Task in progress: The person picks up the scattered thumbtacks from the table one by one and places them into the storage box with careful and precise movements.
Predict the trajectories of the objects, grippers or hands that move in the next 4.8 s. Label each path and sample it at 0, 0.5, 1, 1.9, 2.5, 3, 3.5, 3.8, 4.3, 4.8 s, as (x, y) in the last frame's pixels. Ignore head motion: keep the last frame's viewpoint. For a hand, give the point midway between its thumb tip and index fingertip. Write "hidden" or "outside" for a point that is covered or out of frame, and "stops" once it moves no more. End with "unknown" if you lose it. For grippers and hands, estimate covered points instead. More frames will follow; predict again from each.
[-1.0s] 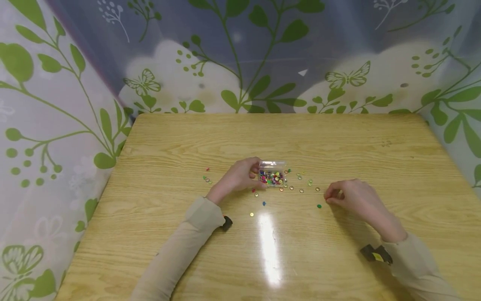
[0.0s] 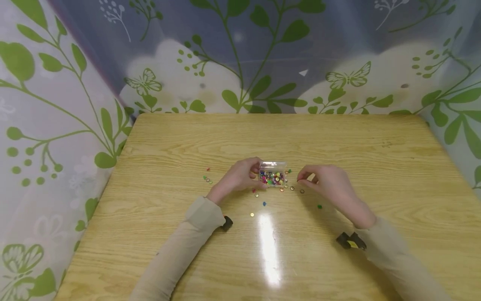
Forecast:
small thumbtack: (298, 181) (277, 171) hidden hidden hidden hidden hidden hidden hidden hidden
metallic thumbtack with dark rim: hidden hidden hidden (317, 189) (311, 178) (304, 174) (279, 169) (274, 170) hidden hidden
right hand: (297, 180) (277, 172) (284, 171) (314, 188) (309, 177) (301, 173) (279, 170) (275, 170) (299, 175) (312, 202)

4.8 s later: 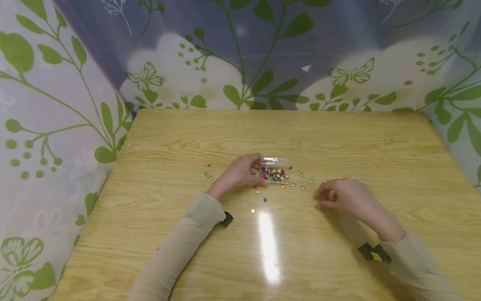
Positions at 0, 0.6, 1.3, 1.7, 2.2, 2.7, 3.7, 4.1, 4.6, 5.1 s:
green thumbtack: (319, 202) (318, 201) (303, 176) (281, 170) hidden hidden hidden hidden hidden hidden
yellow thumbtack: (313, 176) (313, 176) hidden hidden hidden hidden (314, 173) (303, 172) (279, 170) hidden
right hand: (313, 199) (314, 197) (302, 175) (281, 169) (282, 166) (306, 169) (313, 173) (301, 172) (279, 169) (296, 168)

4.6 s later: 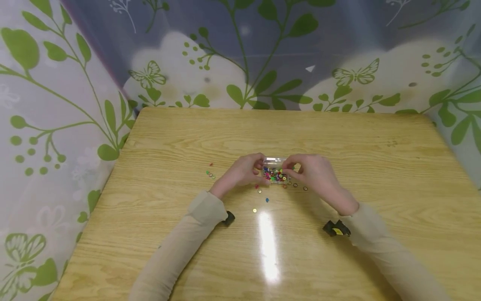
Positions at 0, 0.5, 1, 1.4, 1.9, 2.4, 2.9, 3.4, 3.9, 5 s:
light green thumbtack: (313, 181) (313, 181) (313, 181) (313, 180) (315, 172) (288, 170) hidden hidden hidden hidden
small thumbtack: hidden hidden hidden hidden hidden hidden hidden hidden (307, 169) (295, 160)
right hand: (282, 170) (299, 168) (309, 180) (311, 178) (313, 172) (288, 169) (284, 161) (304, 162) (305, 168) (295, 161)

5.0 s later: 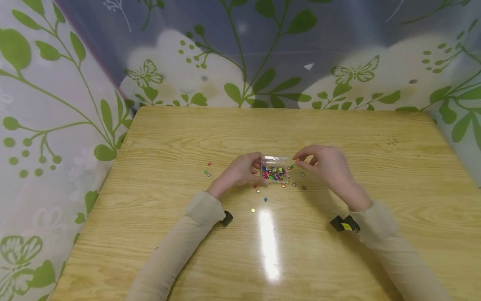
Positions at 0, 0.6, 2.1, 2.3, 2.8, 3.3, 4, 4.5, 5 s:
small thumbtack: (294, 160) (279, 165) hidden hidden hidden hidden hidden hidden hidden
blue-rimmed metallic thumbtack: (304, 187) (304, 187) (307, 174) (302, 170) (282, 166) hidden hidden hidden hidden
yellow thumbtack: hidden hidden hidden hidden hidden hidden (300, 170) (301, 166) (288, 164)
right hand: (293, 160) (281, 166) (305, 172) (301, 170) (281, 166) (290, 159) (298, 168) (300, 165) (288, 165)

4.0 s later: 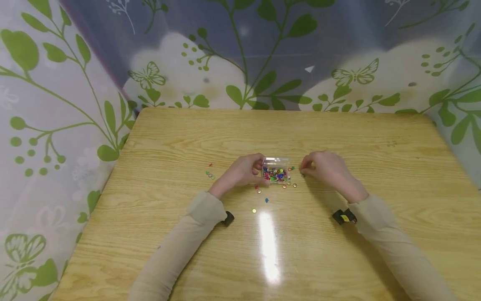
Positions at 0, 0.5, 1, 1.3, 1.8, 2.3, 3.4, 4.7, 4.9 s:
yellow thumbtack: (301, 171) (302, 167) (289, 165) (279, 167) hidden hidden hidden hidden hidden
silver-white thumbtack: (304, 176) (304, 176) (304, 176) (304, 176) (304, 176) (303, 175) (288, 167) hidden hidden
right hand: (298, 169) (301, 166) (289, 165) (280, 167) (295, 163) (301, 174) (287, 166) (290, 167) (291, 168)

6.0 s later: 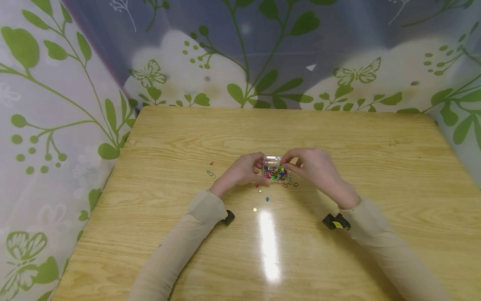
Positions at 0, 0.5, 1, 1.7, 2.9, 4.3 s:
red-rimmed thumbtack: (290, 168) (290, 168) (290, 168) (291, 166) (276, 163) hidden
right hand: (281, 164) (286, 155) (291, 164) (291, 165) (277, 164) (288, 169)

